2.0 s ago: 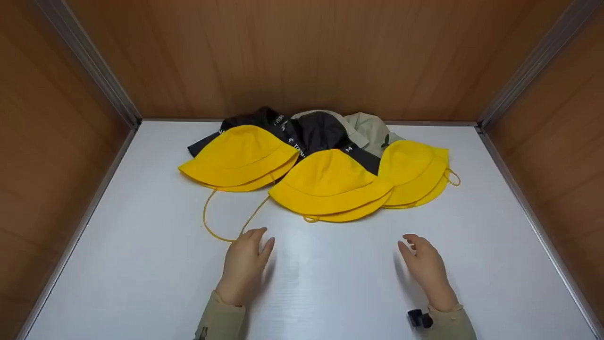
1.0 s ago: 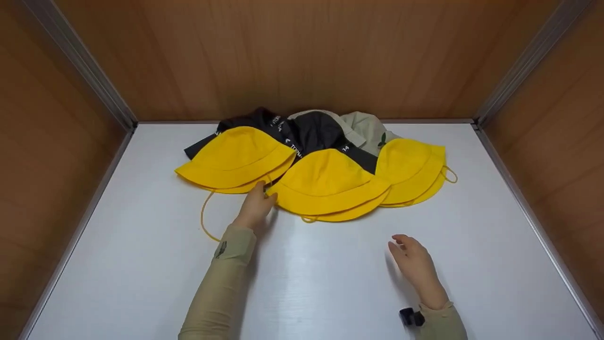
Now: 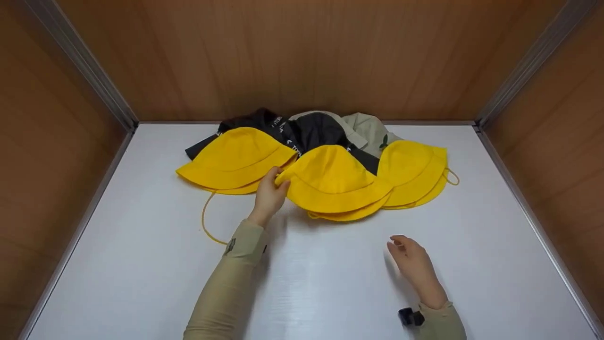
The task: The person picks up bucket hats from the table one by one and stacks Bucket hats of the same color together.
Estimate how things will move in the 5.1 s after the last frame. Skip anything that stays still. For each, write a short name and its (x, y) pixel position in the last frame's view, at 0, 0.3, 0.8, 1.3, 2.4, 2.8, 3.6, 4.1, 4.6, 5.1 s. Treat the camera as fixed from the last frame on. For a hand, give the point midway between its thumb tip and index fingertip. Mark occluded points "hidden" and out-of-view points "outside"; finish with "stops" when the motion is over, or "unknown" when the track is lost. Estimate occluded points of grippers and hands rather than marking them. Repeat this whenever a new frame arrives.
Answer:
yellow bucket hat: (332, 182) (336, 173) (337, 195) (335, 213) (300, 225) (263, 239) (240, 246) (240, 247) (240, 248) (245, 248)
left hand: (284, 178) (294, 171) (295, 188) (285, 199) (234, 223) (201, 230) (176, 242) (176, 249) (176, 248) (174, 233)
right hand: (386, 242) (386, 235) (394, 206) (374, 220) (353, 222) (312, 235) (287, 239) (290, 245) (291, 245) (296, 237)

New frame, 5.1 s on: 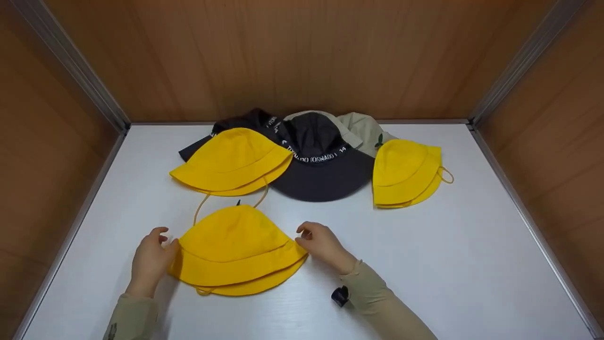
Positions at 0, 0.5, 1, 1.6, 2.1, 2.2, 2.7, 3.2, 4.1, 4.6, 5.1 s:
yellow bucket hat: (233, 161) (233, 161) (233, 161) (233, 161) (233, 161) (233, 161) (233, 161) (233, 158) (227, 151) (203, 130) (206, 94)
left hand: (168, 236) (192, 234) (226, 231) (220, 193) (201, 182) (197, 185) (192, 192) (196, 184) (204, 170) (195, 150) (196, 126)
right hand: (292, 238) (314, 234) (337, 235) (342, 236) stops

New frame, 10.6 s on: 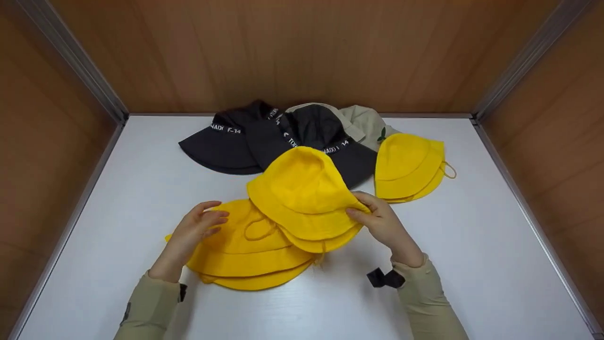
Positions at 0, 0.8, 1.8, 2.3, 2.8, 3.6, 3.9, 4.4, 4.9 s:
yellow bucket hat: (306, 197) (297, 215) (243, 234) (245, 243) stops
left hand: (217, 206) (228, 214) (171, 230) (175, 237) (174, 228) (177, 227) (177, 224) (219, 230) (284, 234)
right hand: (337, 203) (343, 213) (295, 232) (301, 245) (303, 247) (300, 248) (299, 248) (318, 244) (340, 241)

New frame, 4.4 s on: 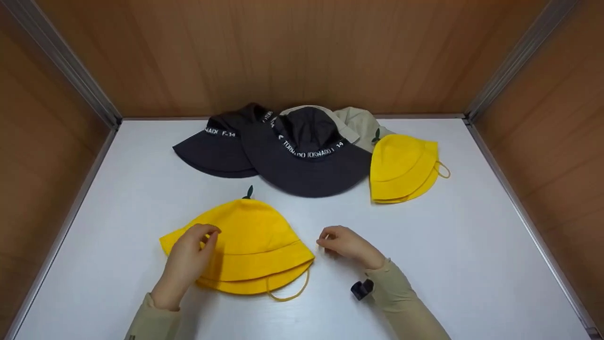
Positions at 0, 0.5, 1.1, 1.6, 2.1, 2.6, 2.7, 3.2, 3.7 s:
left hand: (214, 234) (280, 237) (295, 223) (286, 223) (287, 222) (288, 217) (288, 217) (294, 217) unknown
right hand: (314, 246) (336, 242) (347, 241) (388, 200) (427, 185) (433, 183) (431, 180) (413, 177) unknown

